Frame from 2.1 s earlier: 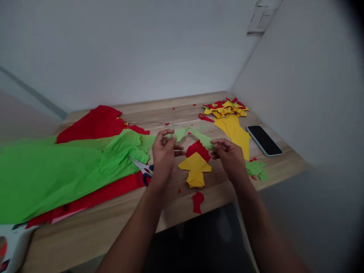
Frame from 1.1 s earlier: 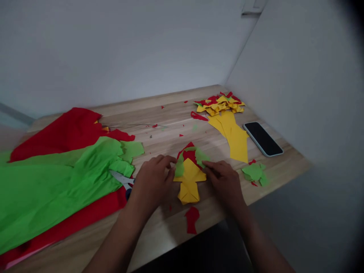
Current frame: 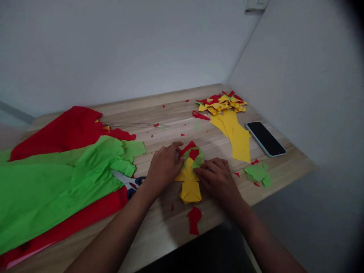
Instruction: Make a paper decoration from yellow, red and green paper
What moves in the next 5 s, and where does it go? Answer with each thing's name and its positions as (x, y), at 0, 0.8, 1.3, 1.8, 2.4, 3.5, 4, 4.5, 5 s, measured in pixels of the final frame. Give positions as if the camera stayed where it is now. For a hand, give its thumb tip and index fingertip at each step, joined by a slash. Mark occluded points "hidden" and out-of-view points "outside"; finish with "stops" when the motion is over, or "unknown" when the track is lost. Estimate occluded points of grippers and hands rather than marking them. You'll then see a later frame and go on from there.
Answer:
small green paper cutout: (193, 155) (195, 161) (196, 163) (195, 161) (200, 163) (195, 168) (195, 168) (195, 168) (198, 165)
white hot glue gun: outside outside outside outside outside outside outside (182, 248) (262, 213)
left hand: (183, 159)/(184, 146) (186, 155)/(189, 151) (181, 174)/(190, 171) (186, 171)/(185, 171) (190, 169)/(189, 168) unknown
right hand: (199, 173)/(195, 173) (207, 174)/(201, 173) (207, 178)/(202, 168) (201, 175)/(196, 173) (206, 176)/(199, 172) unknown

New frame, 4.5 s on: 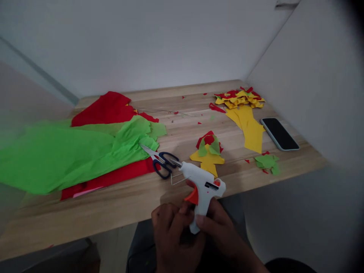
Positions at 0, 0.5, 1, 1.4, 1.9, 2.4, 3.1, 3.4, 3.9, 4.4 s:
white hot glue gun: (202, 190) (267, 174) (226, 157) (221, 151) (220, 154) (221, 153) (228, 155) (227, 155) stops
left hand: (193, 218)/(192, 222) (204, 149)/(204, 149) (199, 149)/(199, 151) stops
right hand: (195, 221)/(186, 207) (264, 176)/(248, 178) (223, 165)/(231, 179) (219, 159)/(227, 172) (218, 162)/(224, 173) (219, 160)/(227, 173) (224, 160)/(232, 172) (223, 160)/(231, 172) (221, 160)/(230, 173) (221, 158)/(230, 173)

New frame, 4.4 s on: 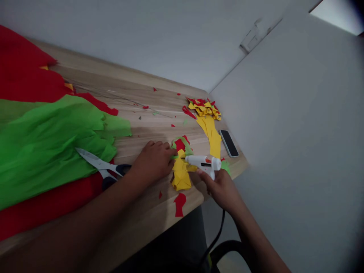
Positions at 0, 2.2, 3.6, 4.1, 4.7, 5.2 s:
right hand: (199, 170)/(205, 184) (202, 167)/(194, 160) (192, 159)/(186, 158) (188, 164)/(182, 163) (187, 166)/(179, 160) (189, 166)/(178, 160)

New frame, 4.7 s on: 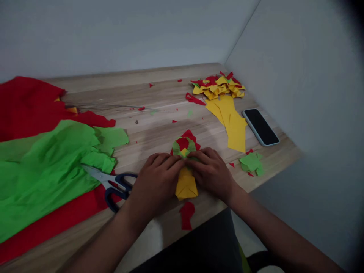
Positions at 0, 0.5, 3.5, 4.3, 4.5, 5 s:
small green paper cutout: (184, 150) (186, 153) (195, 182) hidden hidden hidden
yellow and red folded paper decoration: (186, 168) (186, 168) (192, 187) outside outside outside
left hand: (177, 173)/(185, 165) (174, 179)/(186, 169) (173, 208)/(170, 199) outside outside outside
right hand: (193, 168)/(183, 162) (197, 167)/(181, 162) (189, 204)/(186, 194) outside outside unknown

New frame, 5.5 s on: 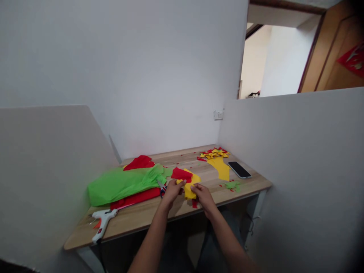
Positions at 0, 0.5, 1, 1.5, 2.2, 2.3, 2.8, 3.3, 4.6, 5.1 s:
yellow and red folded paper decoration: (187, 181) (187, 182) (194, 162) (195, 163) (199, 160) (203, 154) (215, 144) (216, 150) stops
left hand: (188, 181)/(184, 184) (183, 161)/(180, 161) (176, 157)/(178, 160) (195, 167)/(193, 165) (192, 166)/(191, 166) (193, 167)/(192, 167) (194, 169)/(194, 170) (193, 169)/(194, 169) (153, 197)/(149, 192) (151, 187)/(148, 190)
right hand: (189, 187)/(191, 190) (189, 186)/(193, 188) (195, 165)/(199, 167) (194, 166)/(198, 168) (202, 161)/(206, 164) (206, 156)/(209, 159) (220, 144)/(222, 145) (221, 148)/(224, 148) (190, 167)/(188, 165) (190, 167)/(188, 166)

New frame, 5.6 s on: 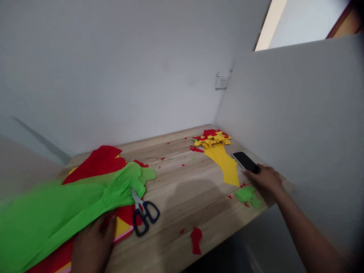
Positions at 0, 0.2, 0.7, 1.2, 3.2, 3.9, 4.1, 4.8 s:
right hand: (245, 169)/(255, 166) (242, 168)/(255, 163) (246, 166)/(253, 162) (254, 170)/(252, 164) (166, 214)/(163, 215) (168, 212)/(165, 214) (166, 213)/(163, 215) (100, 253)/(106, 227)

